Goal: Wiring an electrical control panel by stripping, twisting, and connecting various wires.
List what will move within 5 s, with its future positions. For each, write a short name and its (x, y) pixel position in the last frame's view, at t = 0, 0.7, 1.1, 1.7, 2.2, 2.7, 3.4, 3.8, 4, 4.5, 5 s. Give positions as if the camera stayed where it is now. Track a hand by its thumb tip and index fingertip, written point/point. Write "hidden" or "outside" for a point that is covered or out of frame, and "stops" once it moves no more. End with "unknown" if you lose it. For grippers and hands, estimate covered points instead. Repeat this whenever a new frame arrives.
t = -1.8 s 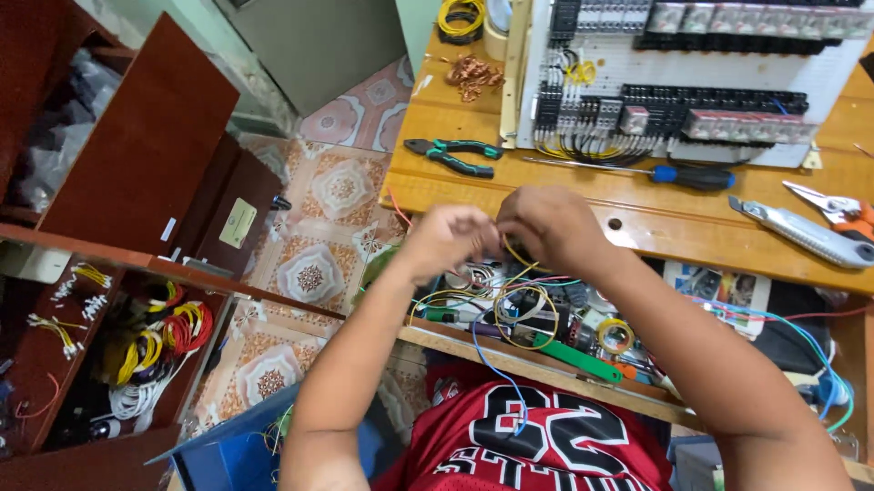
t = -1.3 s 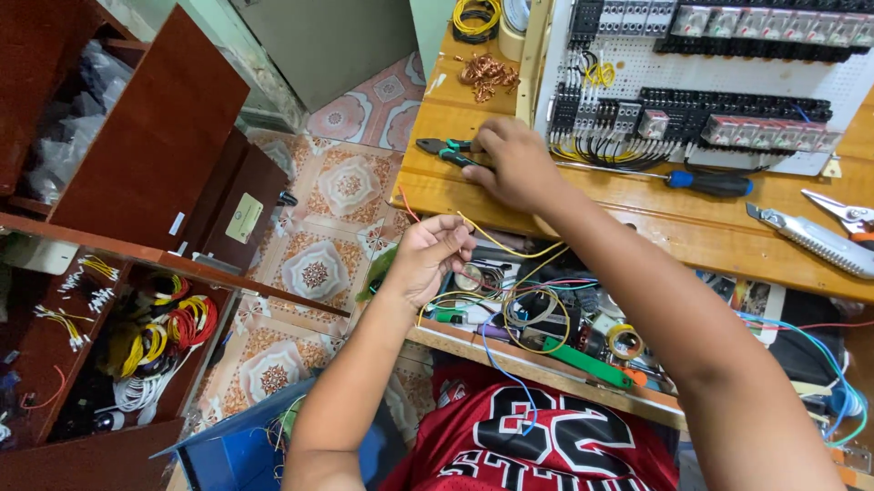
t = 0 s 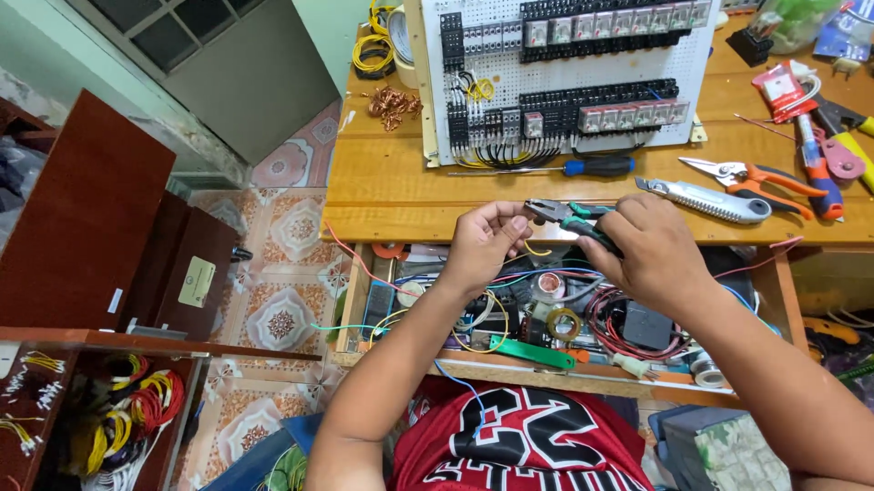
green and black pliers: (571, 218) (544, 248) (527, 263) (575, 183) (575, 202) (567, 204) (568, 203) (566, 204) (570, 208) (557, 216) (555, 213)
long yellow wire: (534, 251) (520, 254) (503, 268) (532, 232) (546, 239) (544, 235) (536, 234) (532, 243) (533, 248) (529, 240) (522, 238)
left hand: (524, 217)/(528, 210) (509, 221)/(514, 224) (497, 226)/(509, 241) (524, 189)/(534, 180) (535, 211)/(540, 204) (544, 207)/(535, 198) (528, 200)/(537, 190) (523, 198)/(533, 195) (527, 204)/(535, 204) (530, 198)/(529, 206) (534, 193)/(538, 204)
right hand: (585, 239)/(607, 234) (563, 251)/(565, 283) (551, 257)/(548, 298) (580, 202)/(596, 206) (579, 221)/(597, 221) (571, 225)/(589, 219) (577, 219)/(586, 228) (574, 224)/(588, 229) (582, 227)/(598, 230) (567, 217)/(570, 246) (567, 212)/(568, 243)

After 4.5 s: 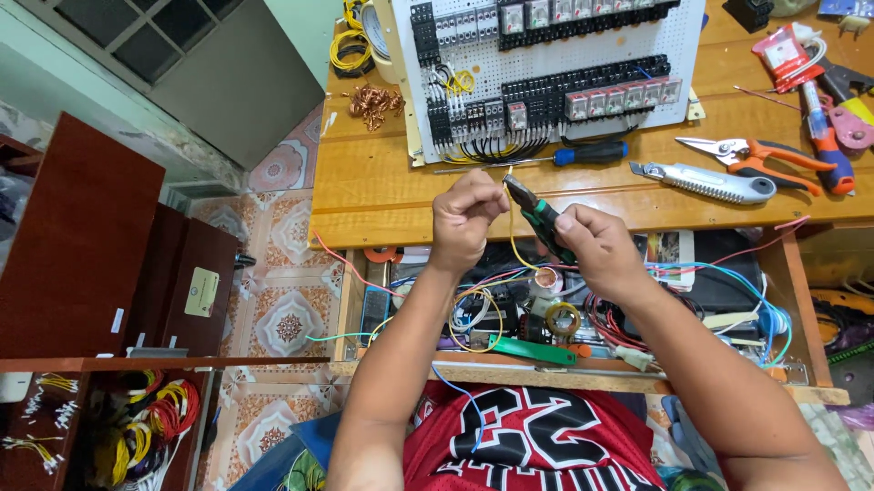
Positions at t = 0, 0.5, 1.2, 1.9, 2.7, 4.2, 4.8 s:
green and black pliers: (539, 218) (538, 214) (537, 208) (557, 193) (534, 233) (540, 226) (548, 212)
long yellow wire: (513, 243) (505, 243) (508, 238) (500, 216) (493, 265) stops
left hand: (511, 199)/(511, 207) (514, 195)/(519, 206) (497, 183)/(505, 201) (479, 175)/(464, 171) (501, 202)/(489, 207) (495, 207)/(498, 207) (508, 191)/(508, 201)
right hand: (551, 217)/(556, 246) (552, 210)/(556, 243) (548, 224)/(560, 230) (566, 216)/(558, 227) (543, 238)/(540, 262) (547, 247)/(566, 238) (549, 226)/(570, 233)

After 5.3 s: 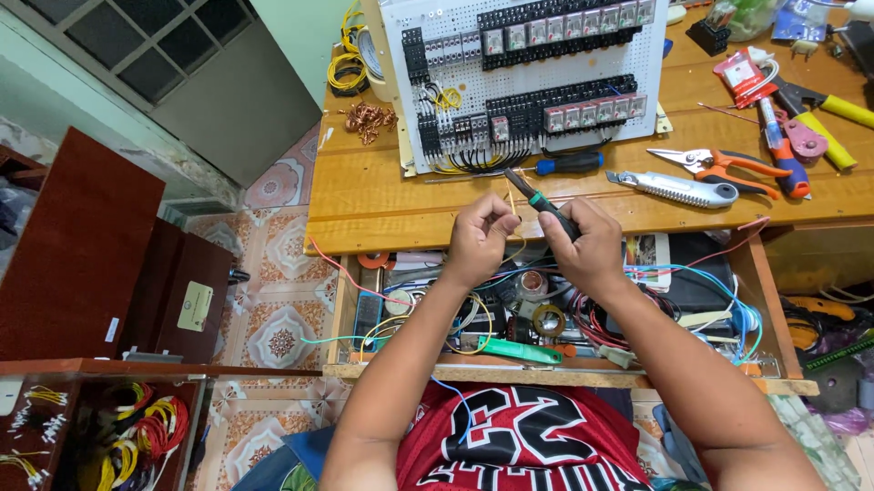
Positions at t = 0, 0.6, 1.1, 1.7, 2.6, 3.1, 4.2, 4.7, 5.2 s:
green and black pliers: (541, 203) (553, 195) (565, 186) (561, 186) (555, 189) (565, 189) (561, 203) (564, 193) (564, 193)
long yellow wire: (516, 235) (481, 194) (517, 207) (407, 256) (421, 253) (403, 264) (515, 186) (537, 195) (535, 203)
left hand: (518, 211)/(514, 223) (542, 261)/(533, 273) (544, 275)/(537, 285) (523, 202)/(513, 158) (518, 191)/(525, 177) (448, 171)/(452, 158) (531, 208)/(502, 153) (547, 218)/(535, 172) (549, 225)/(550, 203)
right hand: (544, 214)/(559, 228) (554, 206)/(567, 221) (565, 196)/(576, 216) (566, 203)/(576, 222) (561, 208)/(572, 221) (578, 206)/(593, 204) (549, 226)/(558, 191) (546, 214)/(545, 206) (547, 220)/(546, 218)

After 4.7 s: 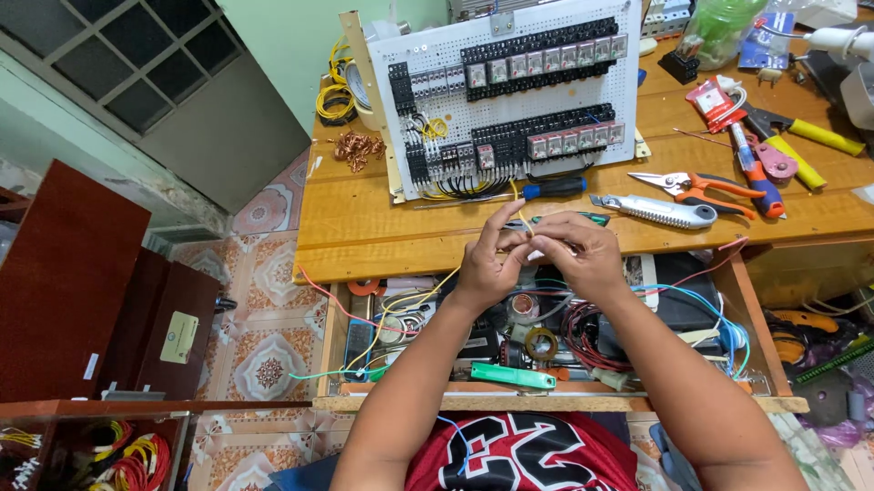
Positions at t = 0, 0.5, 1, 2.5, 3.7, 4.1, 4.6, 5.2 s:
long yellow wire: (523, 221) (522, 228) (514, 229) (494, 213) (470, 202) (505, 241) (510, 246) (494, 270)
left hand: (534, 243)/(521, 199) (536, 250)/(536, 229) (528, 239)/(529, 235) (508, 221)/(514, 223) (483, 213)/(486, 216) (514, 220)/(520, 222) (510, 221)/(516, 245) (477, 239)/(478, 273)
right hand: (533, 240)/(531, 232) (534, 246)/(534, 243) (540, 243)/(543, 244) (583, 206)/(591, 179) (539, 243)/(540, 242) (563, 235)/(557, 244) (552, 216)/(541, 230) (556, 224)/(549, 239)

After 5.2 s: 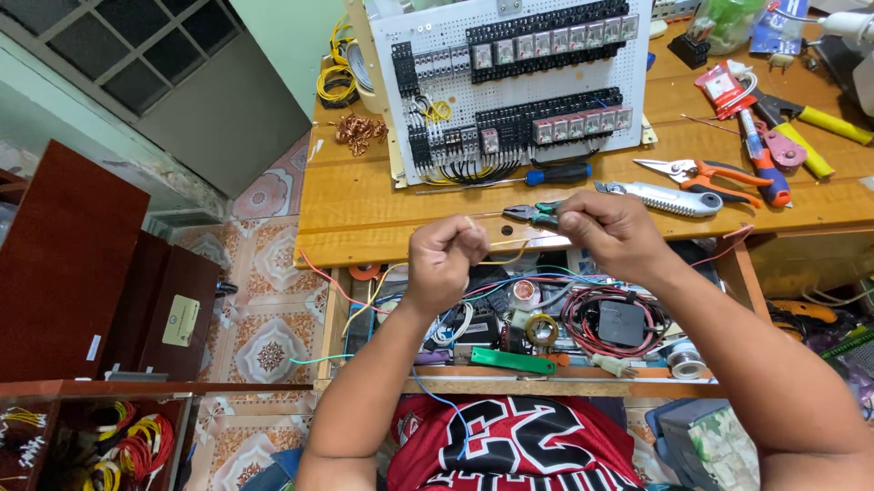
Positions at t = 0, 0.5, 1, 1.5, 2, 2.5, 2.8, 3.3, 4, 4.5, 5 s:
long yellow wire: (500, 256) (462, 252) (514, 201) (485, 226) (379, 225) (328, 256) (393, 235) (479, 203) (372, 217) (441, 225) (449, 238)
bare copper wire strand: (526, 214) (557, 215) (577, 194) (605, 166) (661, 152) (576, 185) (517, 207) (510, 199) (480, 220) (504, 235) (499, 257)
left hand: (483, 224)/(484, 259) (381, 239)/(398, 267) (523, 237)/(533, 205) (439, 254)/(454, 251) (160, 283)/(189, 269) (253, 270)/(246, 246) (395, 248)/(404, 222) (475, 215)/(502, 233) (424, 205)/(425, 199) (488, 229)/(490, 231) (435, 220)/(454, 227)
right hand: (563, 211)/(556, 226) (613, 209)/(611, 229) (627, 147)/(602, 162) (698, 115)/(675, 130) (801, 103)/(763, 117) (687, 159)/(665, 168) (573, 179)/(552, 209) (554, 225)/(539, 241) (556, 182)/(544, 176) (518, 236)/(509, 240) (550, 220)/(537, 229)

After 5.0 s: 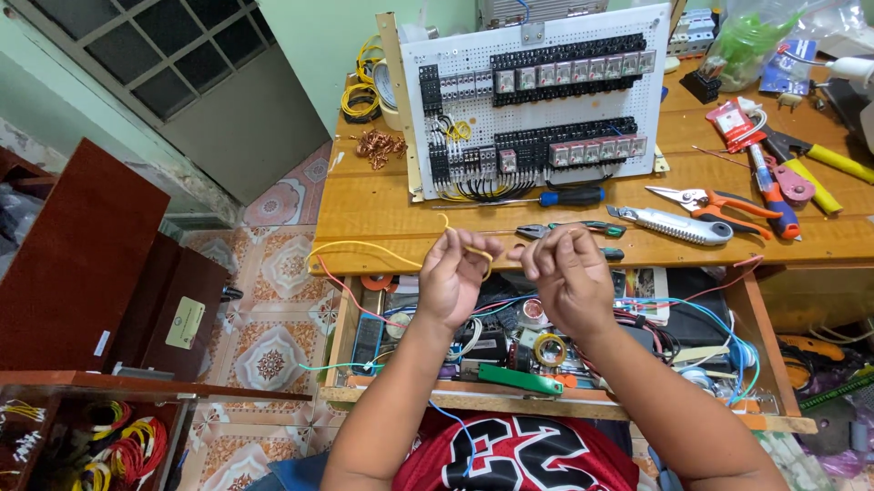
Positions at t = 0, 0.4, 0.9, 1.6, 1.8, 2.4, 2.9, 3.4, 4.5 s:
long yellow wire: (464, 250) (451, 248) (430, 297) (309, 308) (276, 313) (398, 300) (522, 345) (527, 340) (517, 289)
bare copper wire strand: (513, 269) (503, 288) (524, 288) (564, 264) (532, 261) (598, 261) (620, 251) (634, 244) (540, 273)
left hand: (451, 231)/(469, 239) (449, 256)/(457, 282) (346, 287)/(355, 309) (167, 324)/(158, 335) (78, 336)/(107, 343) (340, 233)/(355, 223) (581, 351)/(583, 296) (554, 336)/(558, 316) (544, 290)/(547, 288)
right hand: (566, 236)/(552, 244) (528, 249)/(522, 264) (557, 257)/(542, 268) (656, 217)/(642, 224) (660, 204)/(648, 212) (725, 187)/(693, 206) (664, 146)/(633, 163) (818, 145)/(778, 155) (553, 245)/(529, 251)

